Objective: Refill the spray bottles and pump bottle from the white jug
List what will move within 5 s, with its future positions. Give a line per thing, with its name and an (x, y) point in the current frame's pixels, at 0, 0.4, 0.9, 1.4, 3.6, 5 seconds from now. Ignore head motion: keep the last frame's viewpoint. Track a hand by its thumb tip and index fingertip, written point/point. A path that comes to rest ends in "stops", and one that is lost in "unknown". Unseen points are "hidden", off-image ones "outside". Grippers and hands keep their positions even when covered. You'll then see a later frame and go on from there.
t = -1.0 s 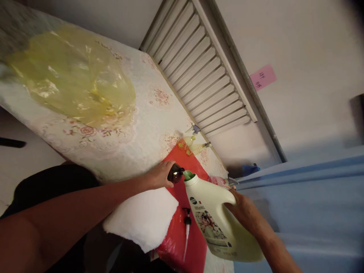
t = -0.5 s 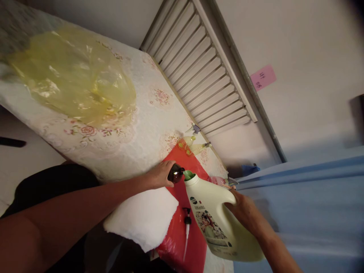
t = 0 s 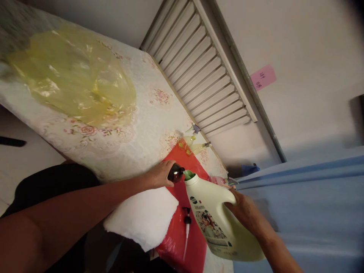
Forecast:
white detergent jug: (219, 220) (219, 220) (219, 220) (219, 220) (209, 173) (209, 173)
black pump head with tube: (187, 220) (187, 220) (187, 220) (187, 220) (187, 220) (193, 169)
right hand: (228, 202)/(222, 194) (228, 202)/(222, 193) (228, 202)/(222, 195) (227, 202)/(222, 195) (195, 210)/(197, 208) (191, 171)/(192, 166)

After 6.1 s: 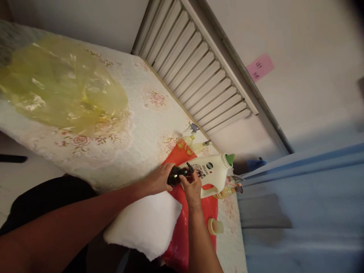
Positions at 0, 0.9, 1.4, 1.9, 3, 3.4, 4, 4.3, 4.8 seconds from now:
dark green pump bottle: (174, 176) (173, 176) (175, 175) (171, 172) (185, 187) (218, 207) (225, 207) (219, 201) (216, 199)
black pump head with tube: (188, 171) (188, 174) (188, 170) (187, 167) (214, 185) (245, 209) (246, 210) (238, 202) (233, 199)
right hand: (182, 175)/(183, 169) (177, 174)/(183, 170) (167, 181)/(178, 169) (168, 177)/(180, 167) (193, 203)/(204, 187) (229, 217)/(234, 208) (233, 210)/(237, 208) (227, 204)/(231, 201) (223, 202)/(227, 199)

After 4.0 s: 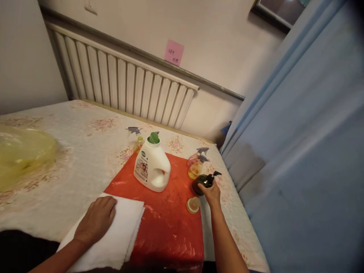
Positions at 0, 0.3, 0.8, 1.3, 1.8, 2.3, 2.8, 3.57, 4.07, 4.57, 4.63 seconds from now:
dark green pump bottle: (202, 184) (196, 182) (195, 182) (195, 183) (193, 184) stops
black pump head with tube: (214, 176) (208, 173) (205, 173) (204, 174) stops
clear yellow spray bottle: (139, 143) (139, 143) (139, 143) (139, 143) (139, 143) (139, 143) (139, 143) (139, 143) (134, 146) (128, 150) (125, 150)
grey and white trigger spray head: (134, 130) (134, 130) (134, 130) (134, 130) (134, 130) (134, 130) (134, 130) (134, 130) (128, 132) (120, 133) (116, 134)
left hand: (114, 207)/(116, 206) (114, 207)/(116, 206) (114, 207)/(116, 206) (113, 207)/(116, 206) (111, 208)/(114, 209) (110, 209)/(114, 209) (110, 209)/(114, 210) (135, 163)/(129, 152) unknown
right hand: (200, 183)/(206, 179) (195, 181)/(201, 176) (192, 181)/(199, 176) (191, 183)/(199, 175) (196, 188)/(198, 184) (166, 201)/(167, 198) (132, 211)/(129, 207) (121, 214)/(113, 215) unknown

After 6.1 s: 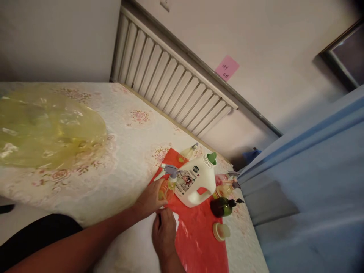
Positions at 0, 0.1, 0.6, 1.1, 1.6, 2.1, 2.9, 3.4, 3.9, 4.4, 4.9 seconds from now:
grey and white trigger spray head: (170, 171) (170, 171) (170, 173) (180, 173) (199, 185) (226, 203) (191, 222) (188, 222) stops
right hand: (161, 217)/(156, 215) (161, 218)/(156, 216) (173, 190)/(176, 186) (178, 178)/(181, 176) (198, 185)/(201, 183) (216, 199)/(218, 198) (196, 228)/(194, 226) (193, 229)/(192, 223) (193, 227)/(193, 221) (205, 205)/(208, 199) (200, 187)/(202, 187)

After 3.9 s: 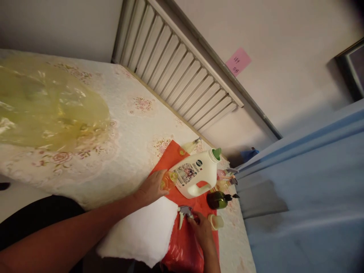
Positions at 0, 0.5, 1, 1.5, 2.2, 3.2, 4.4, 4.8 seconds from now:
white detergent jug: (195, 173) (195, 173) (192, 171) (188, 165) (207, 192) (201, 233) (203, 230) (202, 230)
right hand: (191, 216)/(190, 211) (204, 197)/(207, 192) (200, 180)/(202, 180) (202, 168)/(205, 172) (227, 185)/(231, 190) (225, 212)/(217, 197) (224, 205)/(217, 192) (224, 203)/(218, 191)

